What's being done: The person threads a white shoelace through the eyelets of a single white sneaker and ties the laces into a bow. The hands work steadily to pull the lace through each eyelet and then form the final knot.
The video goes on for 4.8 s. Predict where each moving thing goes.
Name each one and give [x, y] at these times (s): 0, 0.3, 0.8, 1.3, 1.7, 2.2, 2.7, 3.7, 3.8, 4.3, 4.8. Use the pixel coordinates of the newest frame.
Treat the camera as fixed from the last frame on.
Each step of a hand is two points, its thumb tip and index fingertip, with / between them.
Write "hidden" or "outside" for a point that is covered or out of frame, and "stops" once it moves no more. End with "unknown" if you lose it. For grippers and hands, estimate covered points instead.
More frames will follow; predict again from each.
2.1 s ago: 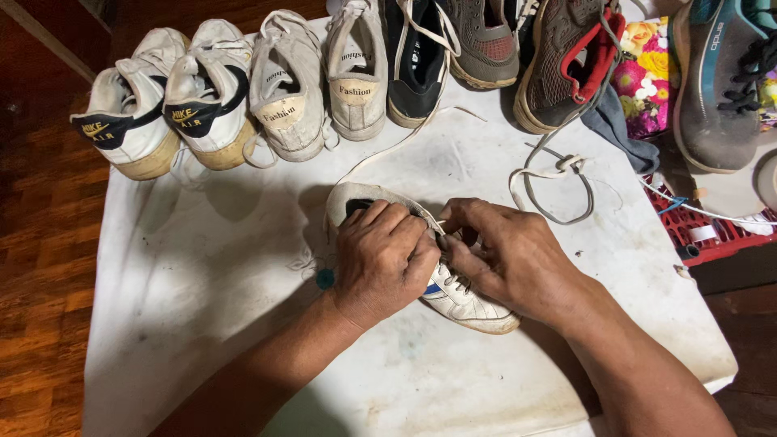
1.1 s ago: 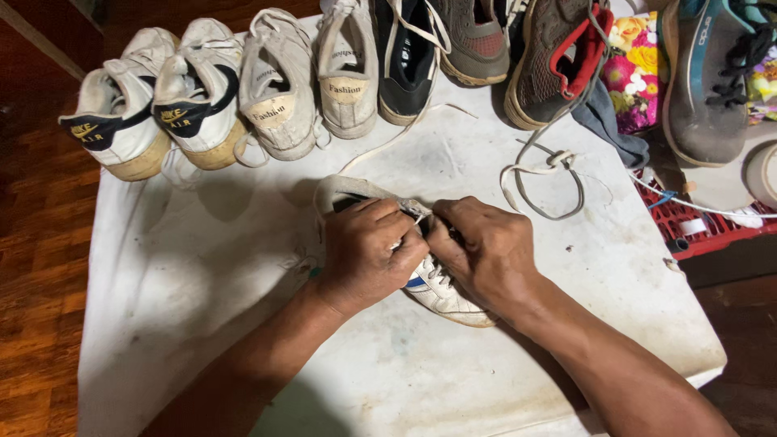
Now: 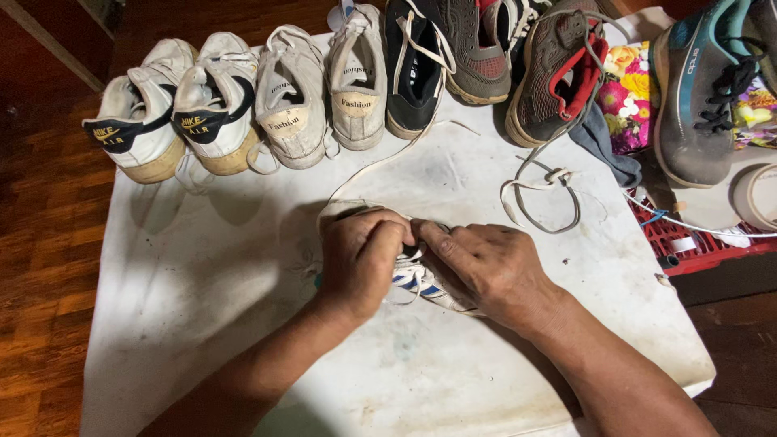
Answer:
white sneaker with blue stripes: [408, 267] [410, 270] [414, 268] [409, 264] [408, 247] [410, 249] [416, 249] [419, 251] [418, 252] [422, 251] [427, 254]
white shoelace: [413, 263] [413, 256] [421, 251] [412, 244] [414, 241] [417, 238] [423, 225] [420, 237] [419, 236] [433, 231] [442, 236]
left hand: [394, 223]/[409, 238] [404, 228]/[414, 230] [406, 223]/[415, 200] [408, 219]/[407, 217] [411, 224]/[404, 225] [401, 209]/[396, 204] [405, 211]/[400, 200] [409, 205]/[403, 203] [410, 205]/[403, 205] [409, 208]/[406, 199] [416, 214]/[413, 198]
right hand: [434, 258]/[424, 225] [435, 254]/[433, 225] [428, 255]/[420, 232] [430, 241]/[429, 244] [410, 259]/[425, 259] [443, 246]/[440, 236] [433, 235]/[447, 221] [430, 241]/[429, 216] [432, 246]/[425, 213] [458, 214]/[452, 208] [442, 209]/[424, 206]

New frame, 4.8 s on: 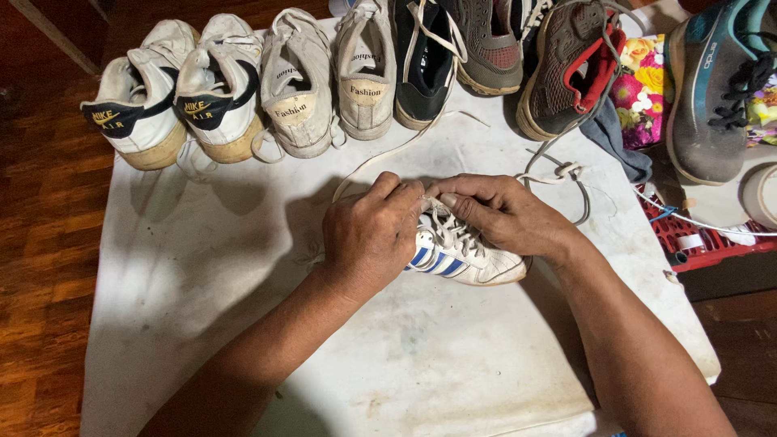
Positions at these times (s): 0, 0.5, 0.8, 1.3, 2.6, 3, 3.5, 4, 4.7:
white shoelace: [447, 228] [449, 223] [447, 223] [434, 211] [446, 230] [443, 210] [434, 208] [430, 211] [430, 247]
right hand: [447, 201]/[428, 198] [452, 189]/[444, 208] [450, 192]/[438, 201] [441, 221]/[449, 210] [462, 208]/[452, 210] [461, 212]/[464, 200] [446, 220]/[454, 201] [440, 240]/[444, 213] [447, 229]/[440, 220]

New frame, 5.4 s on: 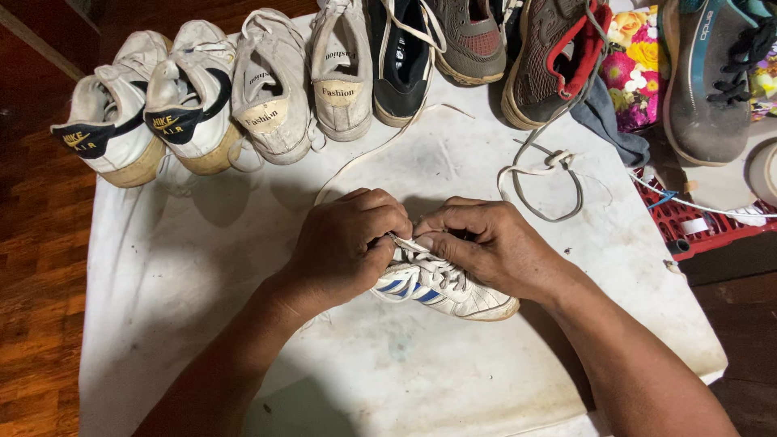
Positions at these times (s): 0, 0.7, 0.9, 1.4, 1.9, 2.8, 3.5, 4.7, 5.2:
left hand: [386, 240]/[399, 235] [386, 241]/[403, 236] [386, 236]/[403, 234] [386, 235]/[400, 233] [387, 232]/[401, 232] [408, 237]/[410, 223] [409, 230]/[407, 221] [409, 222]/[408, 220] [389, 246]/[399, 231]
right hand: [426, 244]/[415, 235] [457, 200]/[442, 209] [441, 209]/[431, 219] [433, 241]/[417, 237] [434, 240]/[424, 218] [430, 233]/[430, 190] [431, 232]/[436, 196] [428, 234]/[428, 216] [445, 250]/[434, 223]

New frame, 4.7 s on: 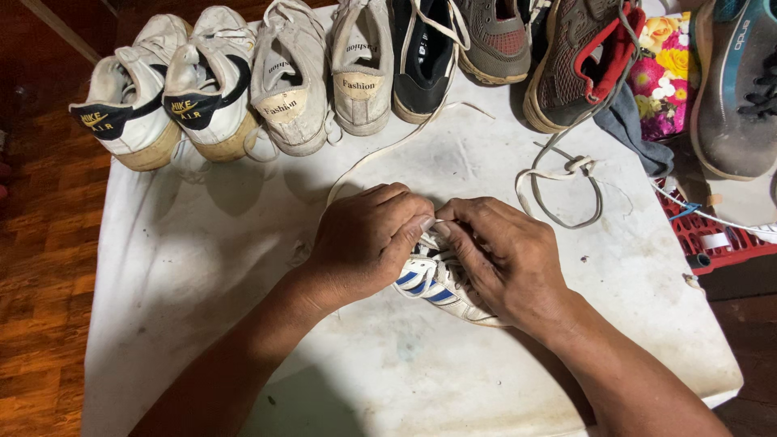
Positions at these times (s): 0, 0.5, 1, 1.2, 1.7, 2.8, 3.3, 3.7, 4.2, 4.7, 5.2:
white shoelace: [433, 249] [434, 263] [439, 262] stops
left hand: [425, 219]/[423, 216] [402, 242]/[414, 228] [408, 237]/[420, 226] [408, 236]/[420, 227] [407, 233]/[419, 226] [404, 224]/[423, 227] [410, 221]/[427, 217] stops
right hand: [444, 232]/[445, 214] [460, 250]/[451, 221] [463, 254]/[453, 226] [466, 257]/[454, 228] [459, 251]/[455, 227] [456, 263]/[450, 236] [440, 232]/[439, 221] [455, 225]/[450, 238] [454, 241]/[449, 236] [450, 242]/[443, 227] [449, 243]/[448, 232]

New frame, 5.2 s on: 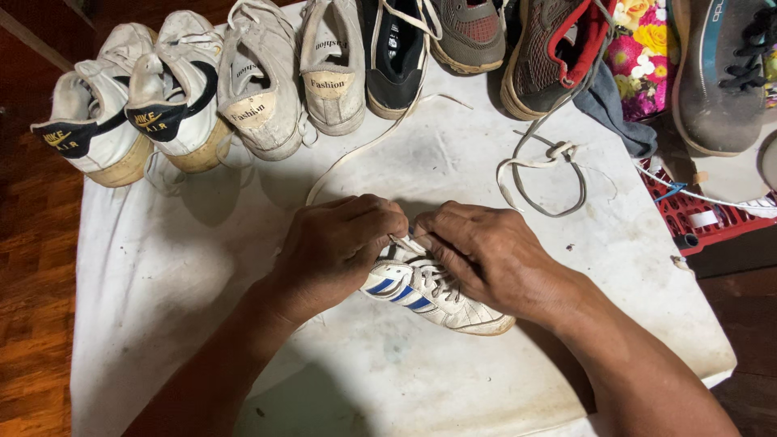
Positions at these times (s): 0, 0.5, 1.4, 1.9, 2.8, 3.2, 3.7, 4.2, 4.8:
white shoelace: [421, 260] [422, 263] [412, 254] [423, 248] [418, 246] [415, 244] [425, 240] [407, 248] [416, 243]
left hand: [388, 230]/[396, 225] [386, 228]/[400, 226] [388, 219]/[393, 223] [386, 222]/[378, 211] [393, 218]/[396, 208] [391, 217]/[396, 208] [399, 237]/[384, 239] [389, 226]/[400, 208] [399, 238]/[392, 245]
right hand: [428, 244]/[426, 232] [425, 242]/[414, 243] [429, 251]/[419, 234] [426, 221]/[417, 227] [426, 225]/[421, 221] [414, 222]/[411, 211] [436, 197]/[431, 201] [429, 241]/[442, 232] [433, 226]/[437, 210]

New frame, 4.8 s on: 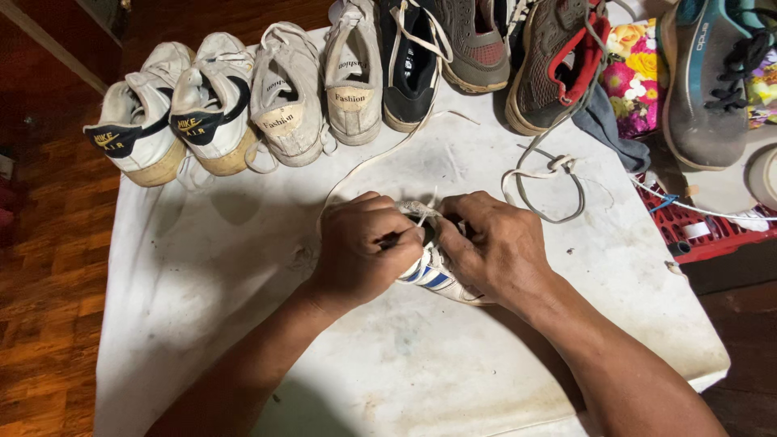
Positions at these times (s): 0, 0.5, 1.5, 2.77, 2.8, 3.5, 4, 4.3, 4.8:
white sneaker with blue stripes: [424, 259] [430, 256] [429, 235] [412, 239] [411, 239] [408, 237] [416, 238] [420, 237] [426, 226]
white shoelace: [426, 240] [434, 237] [423, 228] [392, 246] [392, 246] [398, 240] [411, 236] [417, 229] [430, 218]
left hand: [411, 235]/[405, 241] [407, 257]/[388, 264] [403, 224]/[388, 192] [362, 195]/[361, 202] [363, 195]/[362, 201] [369, 199]/[370, 199] [380, 205]/[377, 197] [387, 212]/[382, 199] [387, 214]/[385, 196]
right hand: [442, 226]/[446, 212] [451, 220]/[453, 207] [453, 244]/[453, 220] [446, 231]/[443, 207] [447, 231]/[444, 205] [427, 253]/[430, 230] [441, 223]/[437, 213] [455, 216]/[450, 199] [467, 195]/[463, 185]

